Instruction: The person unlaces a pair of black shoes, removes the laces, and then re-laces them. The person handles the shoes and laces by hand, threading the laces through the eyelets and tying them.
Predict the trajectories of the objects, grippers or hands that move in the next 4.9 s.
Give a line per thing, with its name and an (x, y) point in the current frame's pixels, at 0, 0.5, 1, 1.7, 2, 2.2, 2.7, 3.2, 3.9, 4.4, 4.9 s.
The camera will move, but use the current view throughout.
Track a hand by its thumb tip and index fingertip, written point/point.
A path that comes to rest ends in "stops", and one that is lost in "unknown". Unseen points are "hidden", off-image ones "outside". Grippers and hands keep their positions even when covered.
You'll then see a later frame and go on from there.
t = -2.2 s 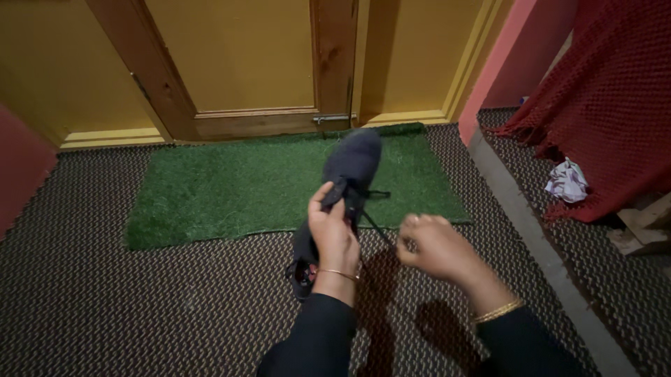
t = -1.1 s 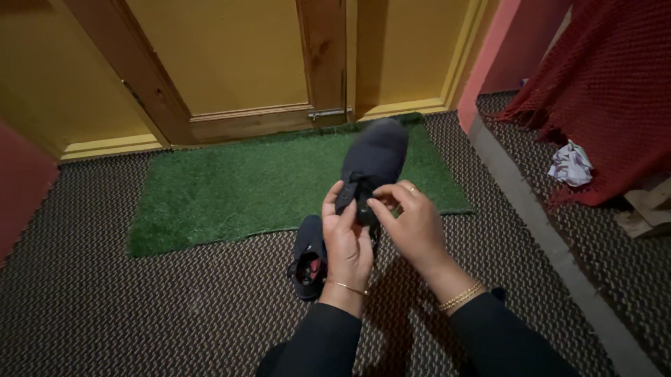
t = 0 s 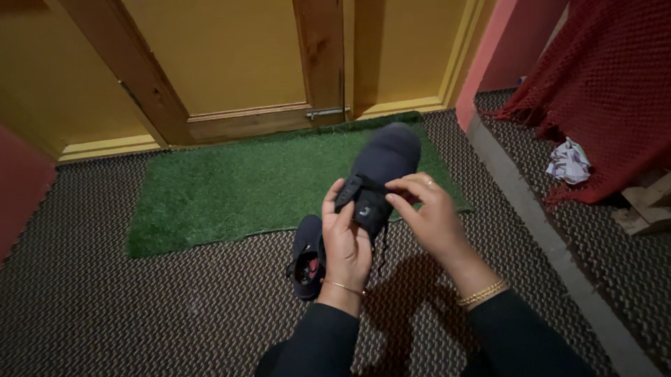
black shoe: (374, 186) (376, 206) (370, 205) (366, 211) (362, 216) (361, 220) (362, 222) (374, 211) (362, 197) (368, 201) (369, 205)
black shoelace: (382, 192) (388, 211) (390, 210) (391, 210) (391, 207) (394, 211) (401, 217) (391, 211) (372, 213) (377, 206) (385, 204)
left hand: (348, 200)/(341, 180) (366, 205)/(360, 186) (374, 205)/(365, 192) (379, 215)/(373, 198) (378, 224)/(382, 201) (377, 229)/(384, 202) (382, 232)/(390, 208) (379, 211)/(369, 198) (359, 205)/(350, 191) (361, 206)/(356, 192) (369, 205)/(363, 193)
right hand: (391, 197)/(391, 187) (394, 214)/(397, 209) (394, 206)/(396, 201) (390, 213)/(389, 202) (394, 208)/(398, 207) (397, 210)/(400, 210) (402, 204)/(406, 215) (394, 205)/(394, 202) (377, 222)/(385, 215) (381, 206)/(386, 197) (392, 201)/(389, 199)

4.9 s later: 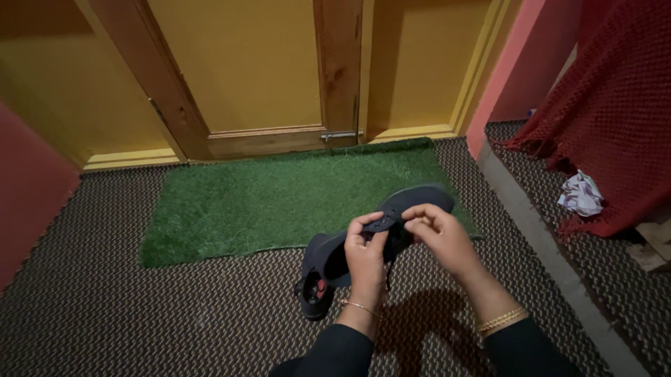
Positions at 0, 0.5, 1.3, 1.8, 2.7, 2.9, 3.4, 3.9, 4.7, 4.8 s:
black shoe: (386, 226) (390, 224) (395, 225) (399, 226) (383, 208) (388, 209) (393, 215) (385, 211) (374, 224) (354, 224)
black shoelace: (402, 226) (404, 227) (409, 226) (407, 224) (391, 227) (389, 223) (391, 220) (408, 234) (416, 246) (393, 239)
left hand: (386, 226)/(380, 214) (388, 225)/(382, 212) (389, 228)/(383, 214) (382, 230)/(377, 214) (357, 229)/(337, 200) (358, 228)/(343, 200) (358, 224)/(374, 218) (359, 216)/(384, 200) (356, 221)/(378, 206) (334, 225)/(356, 207)
right hand: (409, 224)/(406, 221) (410, 229)/(413, 225) (412, 220)/(409, 225) (408, 224)/(414, 220) (396, 230)/(404, 235) (414, 211)/(413, 215) (429, 197)/(421, 198) (418, 218)/(417, 226) (429, 254)/(435, 245) (409, 255)/(413, 240)

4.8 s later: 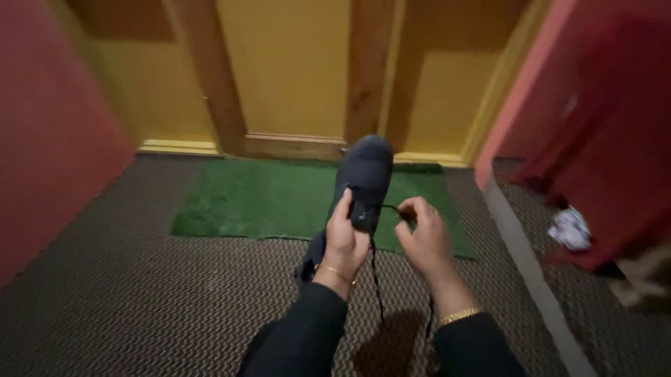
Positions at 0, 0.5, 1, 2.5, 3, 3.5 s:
black shoe: (362, 194) (333, 192) (359, 189) (363, 189) (369, 186) (373, 186)
black shoelace: (390, 208) (360, 222) (376, 205) (377, 214) (388, 209) (392, 218)
left hand: (347, 192)/(365, 182) (322, 192)/(338, 183) (341, 188)/(357, 183) (350, 194)/(368, 185) (353, 192)/(371, 183) (358, 190)/(372, 182)
right hand: (400, 222)/(405, 211) (363, 215)/(364, 210) (377, 209)/(380, 204) (377, 230)/(384, 228) (394, 212)/(396, 210) (395, 219)/(397, 222)

